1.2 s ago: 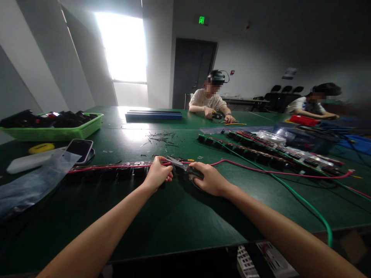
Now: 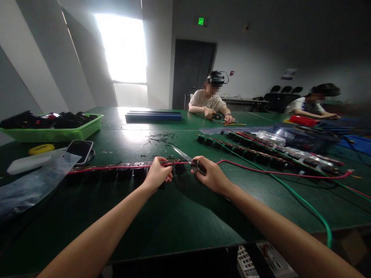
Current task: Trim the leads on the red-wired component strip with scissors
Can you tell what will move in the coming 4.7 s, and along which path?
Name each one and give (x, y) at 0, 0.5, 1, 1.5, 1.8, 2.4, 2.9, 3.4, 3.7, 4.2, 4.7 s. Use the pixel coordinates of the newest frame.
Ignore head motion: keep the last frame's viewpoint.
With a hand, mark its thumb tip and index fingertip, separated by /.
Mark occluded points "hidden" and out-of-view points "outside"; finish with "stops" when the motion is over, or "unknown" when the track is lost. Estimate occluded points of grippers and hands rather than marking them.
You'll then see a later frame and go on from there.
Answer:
black-handled metal scissors: (191, 161) (185, 167) (185, 168) (185, 168) (185, 167) (185, 165) (185, 166) (185, 166) (188, 162) (185, 167) (184, 168)
left hand: (173, 167)/(167, 160) (173, 168)/(167, 159) (172, 168)/(167, 160) (171, 168)/(167, 160) (171, 168)/(167, 160) (172, 168)/(167, 160) (172, 168)/(167, 159) (171, 168)/(162, 156) stops
right hand: (196, 171)/(192, 163) (194, 179)/(189, 168) (195, 179)/(188, 168) (195, 179)/(189, 167) (195, 177)/(190, 166) (196, 177)/(189, 165) (196, 177)/(189, 166) (196, 175)/(189, 166) (198, 171)/(191, 162) (194, 180)/(190, 166) (193, 181)/(190, 168)

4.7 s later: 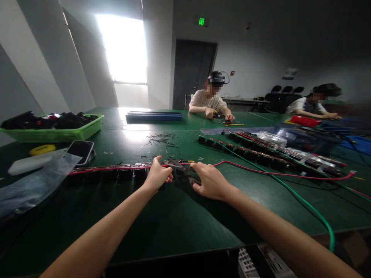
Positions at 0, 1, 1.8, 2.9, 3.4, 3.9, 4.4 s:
right hand: (194, 183)/(191, 169) (184, 182)/(187, 170) (188, 182)/(188, 171) (192, 180)/(190, 173) (189, 180)/(189, 169) (184, 179)/(187, 167) (182, 180)/(186, 167)

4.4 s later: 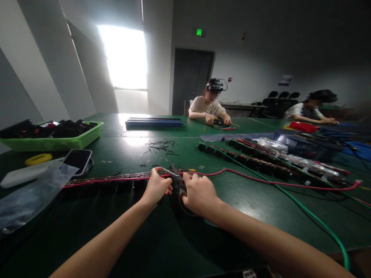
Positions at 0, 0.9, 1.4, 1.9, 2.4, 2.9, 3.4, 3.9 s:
black-handled metal scissors: (178, 178) (179, 179) (179, 179) (185, 184) (185, 180) stops
left hand: (170, 181)/(163, 169) (170, 181)/(158, 166) (170, 181)/(159, 166) (170, 180)/(158, 166) (170, 181)/(167, 169) (172, 182)/(172, 169) (174, 183)/(174, 170) (172, 181)/(173, 174)
right hand: (182, 193)/(186, 178) (185, 193)/(188, 182) (185, 194)/(187, 182) (192, 193)/(190, 184) (190, 189)/(190, 182) stops

